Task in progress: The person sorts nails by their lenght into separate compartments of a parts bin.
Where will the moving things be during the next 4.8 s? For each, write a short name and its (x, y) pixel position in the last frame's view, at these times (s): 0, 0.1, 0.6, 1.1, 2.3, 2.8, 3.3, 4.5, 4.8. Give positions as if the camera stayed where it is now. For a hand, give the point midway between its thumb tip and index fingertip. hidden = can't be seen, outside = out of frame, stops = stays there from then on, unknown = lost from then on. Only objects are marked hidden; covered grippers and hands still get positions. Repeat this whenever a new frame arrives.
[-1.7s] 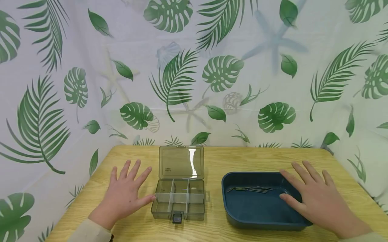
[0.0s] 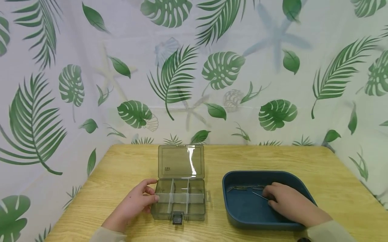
long steel nail: (260, 196) (260, 197) (260, 197) (260, 198) (247, 192) (220, 194) (200, 195) (194, 209) (194, 209)
right hand: (264, 195) (264, 195) (262, 194) (260, 192) (246, 185) (223, 188) (205, 188) (230, 180) (243, 180)

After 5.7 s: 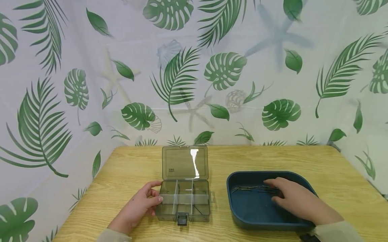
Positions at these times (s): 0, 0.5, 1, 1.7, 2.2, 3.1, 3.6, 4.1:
long steel nail: hidden hidden hidden hidden hidden (239, 190) (206, 192) (199, 193)
right hand: (267, 186) (266, 189) (268, 194) (274, 194) (272, 191) (238, 185) (211, 186) (204, 187)

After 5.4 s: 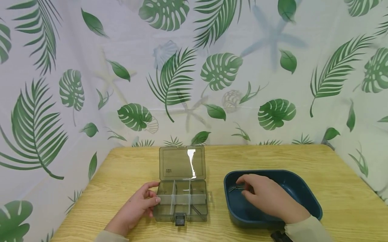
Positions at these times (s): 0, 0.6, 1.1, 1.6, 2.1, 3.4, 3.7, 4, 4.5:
long steel nail: (266, 199) (266, 199) (266, 199) (263, 200) (263, 201) (205, 194) (197, 195) (193, 197) (196, 210)
right hand: (240, 183) (258, 186) (260, 193) (263, 193) (264, 194) (211, 188) (203, 188) (199, 189) (206, 189)

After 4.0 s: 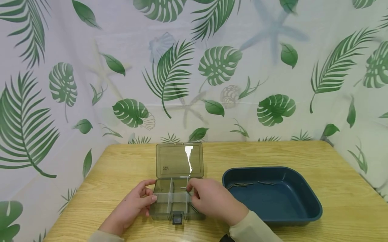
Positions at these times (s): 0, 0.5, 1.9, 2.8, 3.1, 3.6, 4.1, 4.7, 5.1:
long steel nail: (190, 195) (194, 209) (194, 209) hidden hidden hidden hidden hidden hidden
steel nail: hidden hidden hidden hidden hidden (269, 197) (268, 191) (239, 184) (212, 182)
right hand: (197, 188) (204, 187) (265, 182) (267, 188) (268, 189) (271, 190) (266, 185) (239, 178) (215, 176)

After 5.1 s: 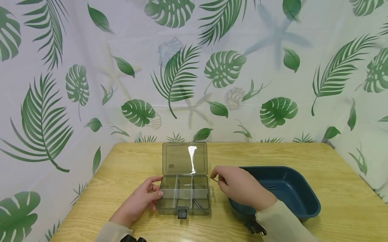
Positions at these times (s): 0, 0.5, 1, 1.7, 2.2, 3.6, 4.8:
steel nail: (215, 180) (198, 176) (199, 181) (201, 189) stops
long steel nail: (269, 187) (269, 187) (269, 187) (269, 187) (269, 187) (266, 189) (230, 184)
right hand: (219, 174) (204, 172) (207, 172) (237, 174) (263, 181) (270, 187) (230, 178)

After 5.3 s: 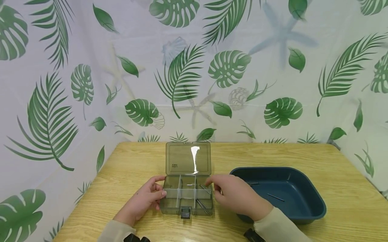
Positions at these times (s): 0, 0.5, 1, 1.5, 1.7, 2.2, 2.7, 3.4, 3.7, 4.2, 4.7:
long steel nail: (210, 188) (202, 190) (202, 206) (202, 206) hidden hidden hidden hidden hidden hidden hidden
long steel nail: (276, 197) (276, 197) (276, 197) (276, 197) (276, 197) (276, 197) (274, 197) (274, 199) (274, 198) (268, 194) (251, 189)
right hand: (215, 183) (206, 185) (236, 179) (268, 181) (271, 187) (271, 190) (272, 190) (276, 192) (275, 191) (269, 186) (251, 182)

